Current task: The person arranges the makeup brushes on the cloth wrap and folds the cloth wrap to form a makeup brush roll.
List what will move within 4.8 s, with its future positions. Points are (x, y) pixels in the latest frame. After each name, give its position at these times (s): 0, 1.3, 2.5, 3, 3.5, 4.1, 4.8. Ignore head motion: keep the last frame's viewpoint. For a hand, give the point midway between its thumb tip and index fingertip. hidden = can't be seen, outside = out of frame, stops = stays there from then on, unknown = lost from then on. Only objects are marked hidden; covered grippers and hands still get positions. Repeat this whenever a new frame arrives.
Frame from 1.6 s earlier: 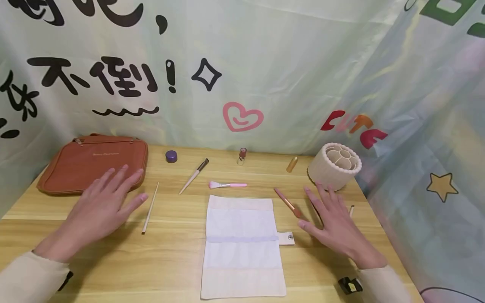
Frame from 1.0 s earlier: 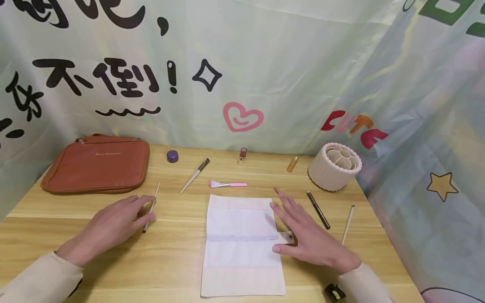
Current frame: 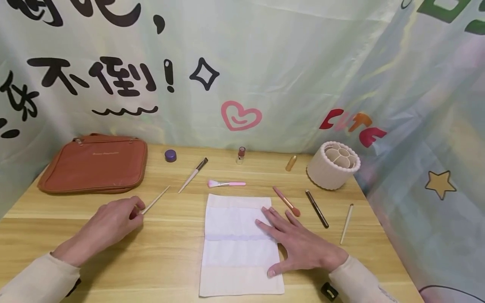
thin white makeup brush: (152, 205) (197, 192) (213, 245) stops
beige makeup brush with dark head: (192, 175) (192, 175) (192, 175) (192, 175) (194, 176) (197, 178) (218, 181)
left hand: (144, 214) (198, 172) (222, 222) (217, 200) (208, 164) (207, 166) (225, 165)

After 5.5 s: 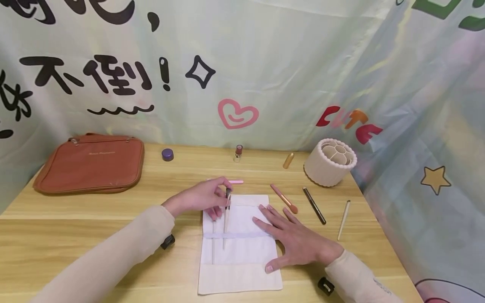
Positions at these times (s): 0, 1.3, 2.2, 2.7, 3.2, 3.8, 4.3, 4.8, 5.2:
beige makeup brush with dark head: (226, 217) (226, 244) (212, 228) stops
small bright pink makeup brush: (233, 182) (233, 182) (225, 182) (224, 175) (222, 188) (228, 205) (228, 234) stops
pale pink cloth brush wrap: (239, 242) (239, 242) (239, 242) (236, 238) (228, 229) stops
left hand: (236, 198) (233, 221) (217, 182) (216, 171) (222, 172) (234, 190) (235, 216) (233, 217) (232, 210)

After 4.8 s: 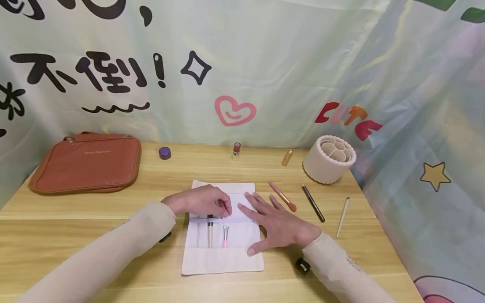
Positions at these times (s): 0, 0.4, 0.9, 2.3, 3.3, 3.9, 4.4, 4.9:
rose and gold makeup brush: (283, 197) (283, 197) (283, 197) (282, 197) (263, 193) (250, 192) (241, 204) (232, 227)
left hand: (231, 216) (230, 209) (212, 215) unknown

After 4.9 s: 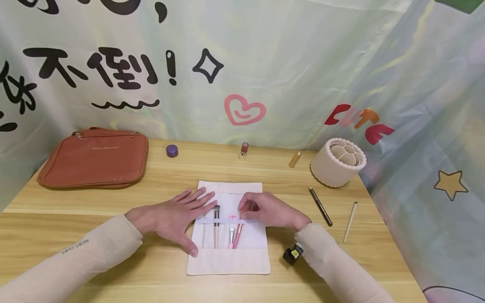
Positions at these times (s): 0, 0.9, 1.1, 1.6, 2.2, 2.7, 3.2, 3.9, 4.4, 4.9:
right hand: (244, 216) (245, 219) (245, 219) (248, 208) (238, 221) (234, 220) (234, 218) (241, 242) stops

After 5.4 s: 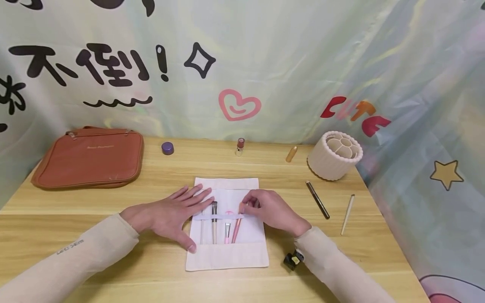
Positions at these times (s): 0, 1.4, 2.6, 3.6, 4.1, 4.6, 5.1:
black makeup brush: (318, 199) (318, 199) hidden (317, 200) (303, 200) (286, 188) (261, 184)
right hand: (245, 209) (242, 215) (291, 192) (321, 199) (309, 202) (288, 189) (261, 187)

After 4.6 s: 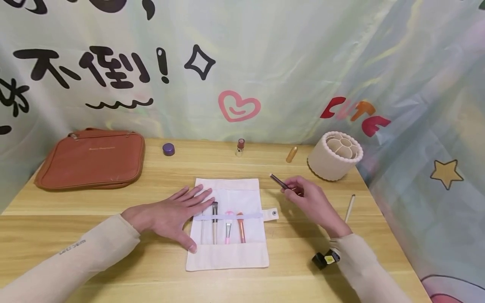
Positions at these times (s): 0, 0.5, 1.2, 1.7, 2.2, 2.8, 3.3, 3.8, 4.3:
black makeup brush: (286, 188) (261, 184) (255, 195) (252, 196) (249, 208) (249, 229) stops
right hand: (288, 189) (261, 187) (258, 189) (257, 189) (251, 195) (251, 210) (252, 213) (290, 197) (339, 197)

